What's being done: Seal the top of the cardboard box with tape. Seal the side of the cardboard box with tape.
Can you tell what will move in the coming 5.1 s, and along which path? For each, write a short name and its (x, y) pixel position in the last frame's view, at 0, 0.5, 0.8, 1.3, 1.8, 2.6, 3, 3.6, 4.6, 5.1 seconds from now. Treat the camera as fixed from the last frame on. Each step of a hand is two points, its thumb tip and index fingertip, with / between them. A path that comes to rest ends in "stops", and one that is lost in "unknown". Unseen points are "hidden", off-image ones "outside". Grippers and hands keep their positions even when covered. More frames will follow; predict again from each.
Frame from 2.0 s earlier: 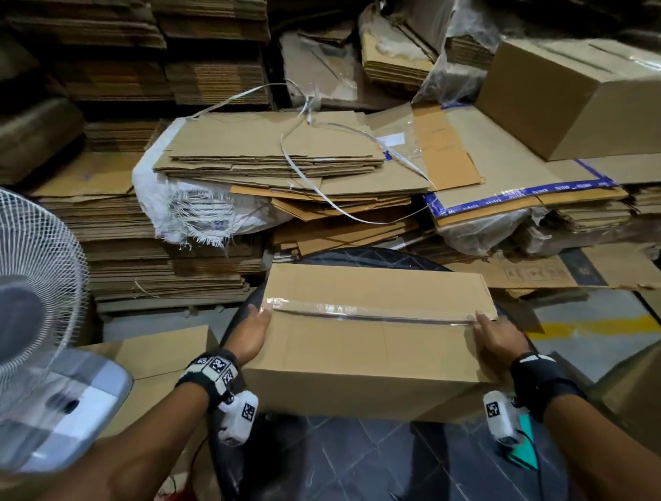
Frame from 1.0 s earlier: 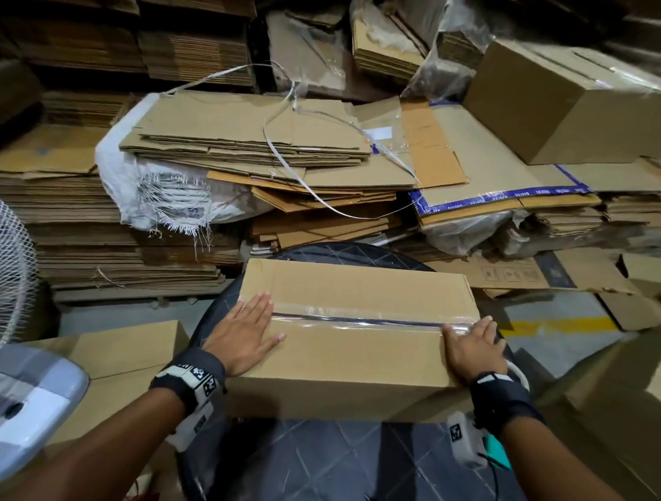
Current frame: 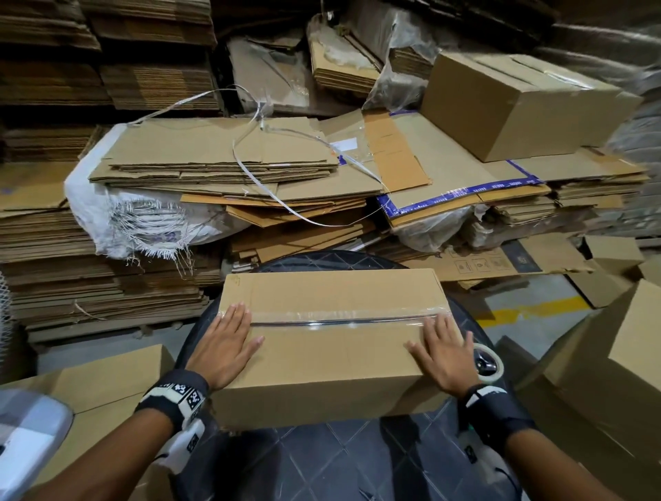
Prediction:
brown cardboard box: (333, 341) (333, 341) (333, 341) (333, 341) (333, 341) (333, 341) (326, 337) (320, 334) (349, 325) (355, 327)
left hand: (259, 336)/(248, 307) (232, 318)/(221, 301) (229, 320)/(229, 303) (258, 337)/(255, 315) (266, 357)/(248, 325) (259, 346)/(238, 318) (267, 366)/(236, 344) (213, 334)/(207, 332) (350, 399)/(343, 357) (440, 376)/(409, 332)
right hand: (409, 337)/(425, 315) (437, 305)/(441, 318) (437, 302)/(445, 314) (319, 341)/(345, 318) (323, 347)/(333, 340) (364, 370)/(374, 345) (387, 355)/(384, 318) (342, 364)/(348, 364) (408, 364)/(417, 339) (486, 419)/(492, 418)

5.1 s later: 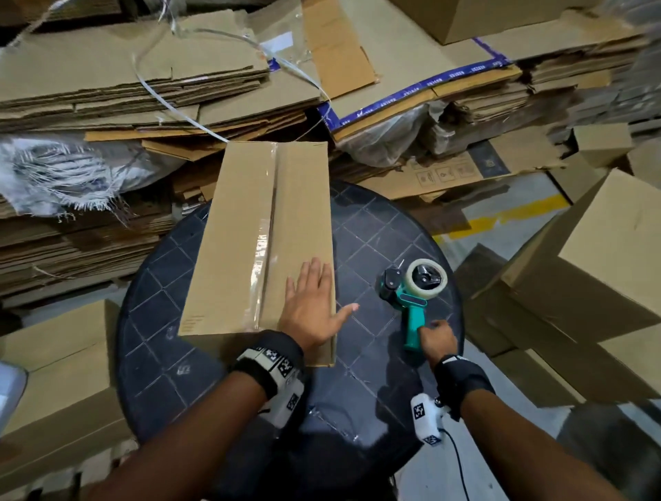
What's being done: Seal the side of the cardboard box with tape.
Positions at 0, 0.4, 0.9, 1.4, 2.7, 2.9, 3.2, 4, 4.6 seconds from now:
teal tape dispenser with clear tape roll: (413, 297) (416, 297) (409, 281) (342, 251) (180, 288) (165, 296) (165, 304) (210, 317) (230, 318)
left hand: (355, 301)/(328, 260) (344, 301)/(329, 262) (342, 303)/(329, 263) (276, 243)/(295, 243) (192, 321)/(204, 301) (179, 331)/(198, 312) (173, 316)/(191, 312) (156, 341)/(160, 327) (176, 339)/(181, 320)
right hand: (420, 331)/(429, 329) (396, 314)/(410, 331) (381, 307)/(380, 300) (346, 287)/(353, 288) (223, 321)/(235, 318) (211, 329)/(231, 321) (221, 330)/(223, 328) (256, 340)/(257, 333) (268, 336)/(269, 326)

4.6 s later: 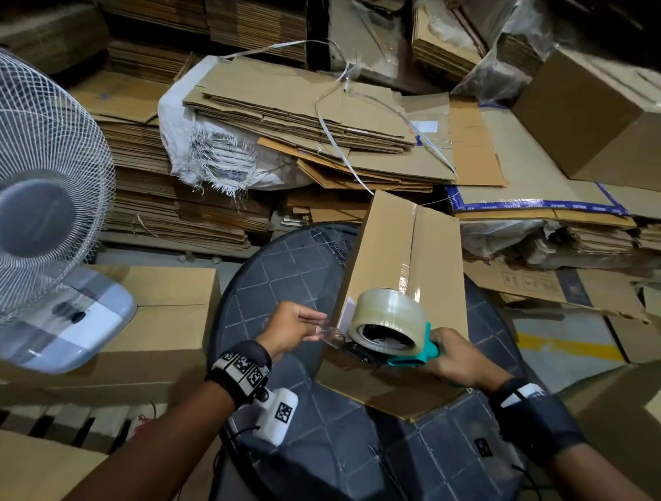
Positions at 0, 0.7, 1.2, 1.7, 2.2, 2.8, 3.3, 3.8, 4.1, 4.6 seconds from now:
teal tape dispenser with clear tape roll: (393, 337) (395, 334) (395, 334) (396, 333) (393, 331) (398, 325) (499, 362) (497, 363) (498, 366) (555, 408)
left hand: (316, 334)/(322, 319) (311, 342)/(314, 342) (333, 342)/(337, 339) (333, 345)/(334, 323) (307, 342)/(313, 335) (341, 335)/(353, 331) (346, 325)/(355, 328) (418, 381)/(416, 346) (419, 383)/(422, 354) (423, 380)/(425, 349)
right hand: (411, 366)/(410, 358) (411, 365)/(408, 355) (410, 365)/(409, 358) (411, 367)/(410, 358) (409, 361)/(414, 358) (415, 355)/(424, 352) (524, 398)/(532, 400) (522, 395)/(535, 397) (527, 401)/(539, 403) (583, 443)/(587, 436)

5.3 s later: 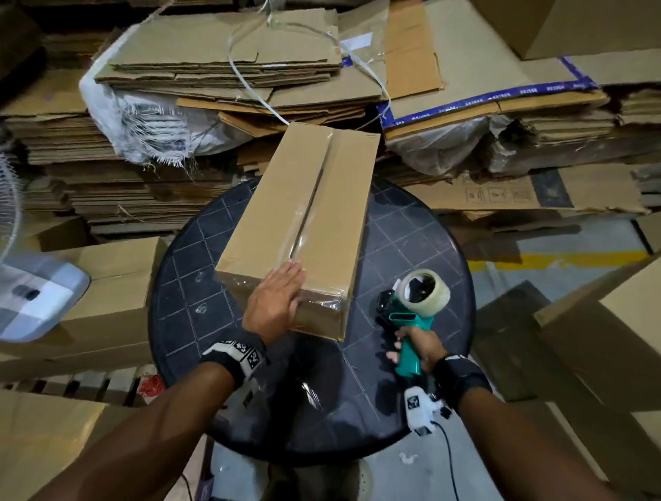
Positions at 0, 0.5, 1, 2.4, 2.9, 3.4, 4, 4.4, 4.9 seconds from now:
teal tape dispenser with clear tape roll: (413, 312) (416, 329) stops
left hand: (298, 299)/(303, 269) (291, 295)/(303, 254) (262, 240)/(242, 216) (275, 258)/(268, 218) (257, 280)/(272, 235) (236, 235)/(229, 212) (223, 246)/(196, 249) (262, 277)/(233, 270) (252, 253)/(236, 219)
right hand: (400, 341)/(400, 341) (397, 304)/(409, 318) (357, 243)/(361, 257) (315, 271)/(362, 265) (285, 284)/(313, 255) (270, 282)/(303, 249) (282, 276)/(298, 250) (284, 283)/(299, 249) (282, 290)/(300, 259)

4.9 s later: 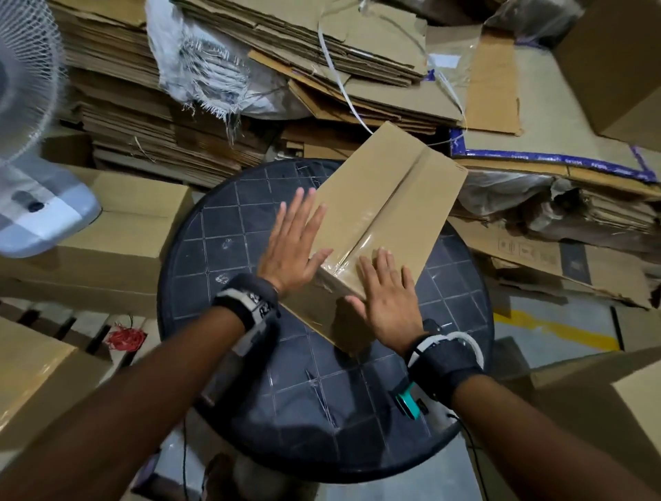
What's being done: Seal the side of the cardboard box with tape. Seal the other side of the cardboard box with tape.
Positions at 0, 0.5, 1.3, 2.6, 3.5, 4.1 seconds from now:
brown cardboard box: (372, 232) (372, 232) (372, 232) (337, 226) (319, 214) (328, 222)
left hand: (331, 244)/(322, 202) (340, 286)/(353, 227) (342, 284)/(344, 222) (301, 246)/(282, 230) (294, 240)/(312, 221) (228, 199)/(218, 198)
right hand: (346, 291)/(365, 263) (393, 283)/(396, 266) (377, 292)/(402, 305) (386, 283)/(393, 284) (381, 282)/(387, 255) (340, 249)/(340, 227)

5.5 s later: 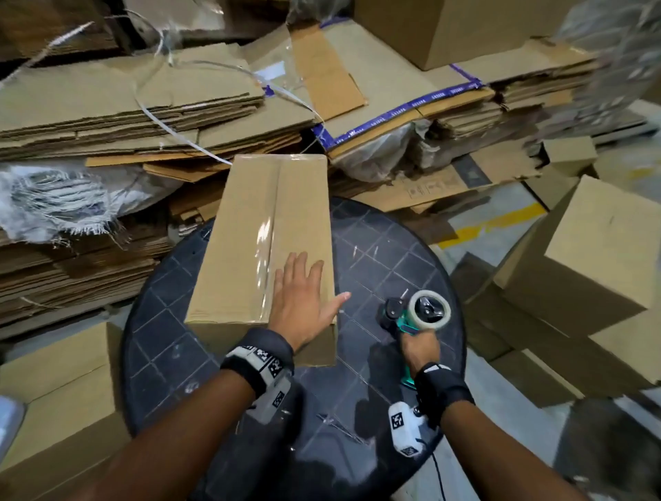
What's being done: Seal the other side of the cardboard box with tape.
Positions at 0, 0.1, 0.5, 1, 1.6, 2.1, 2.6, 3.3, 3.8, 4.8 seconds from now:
teal tape dispenser with clear tape roll: (415, 325) (417, 325) (420, 327) (410, 334) (332, 272) (239, 287) (203, 302) (212, 302) (194, 303) (199, 302)
left hand: (346, 290)/(319, 260) (357, 298)/(325, 263) (339, 307)/(324, 272) (331, 310)/(317, 270) (277, 271)/(293, 271) (207, 292)/(229, 288) (199, 322)/(204, 305) (148, 317)/(149, 311) (156, 315)/(158, 309) (163, 312)/(174, 312)
right hand: (398, 335)/(405, 338) (406, 347)/(414, 352) (404, 348)/(414, 361) (386, 351)/(381, 353) (347, 311)/(347, 307) (280, 323)/(281, 313) (259, 334)/(257, 324) (265, 328)/(265, 326) (245, 322)/(245, 317) (248, 315)/(241, 315)

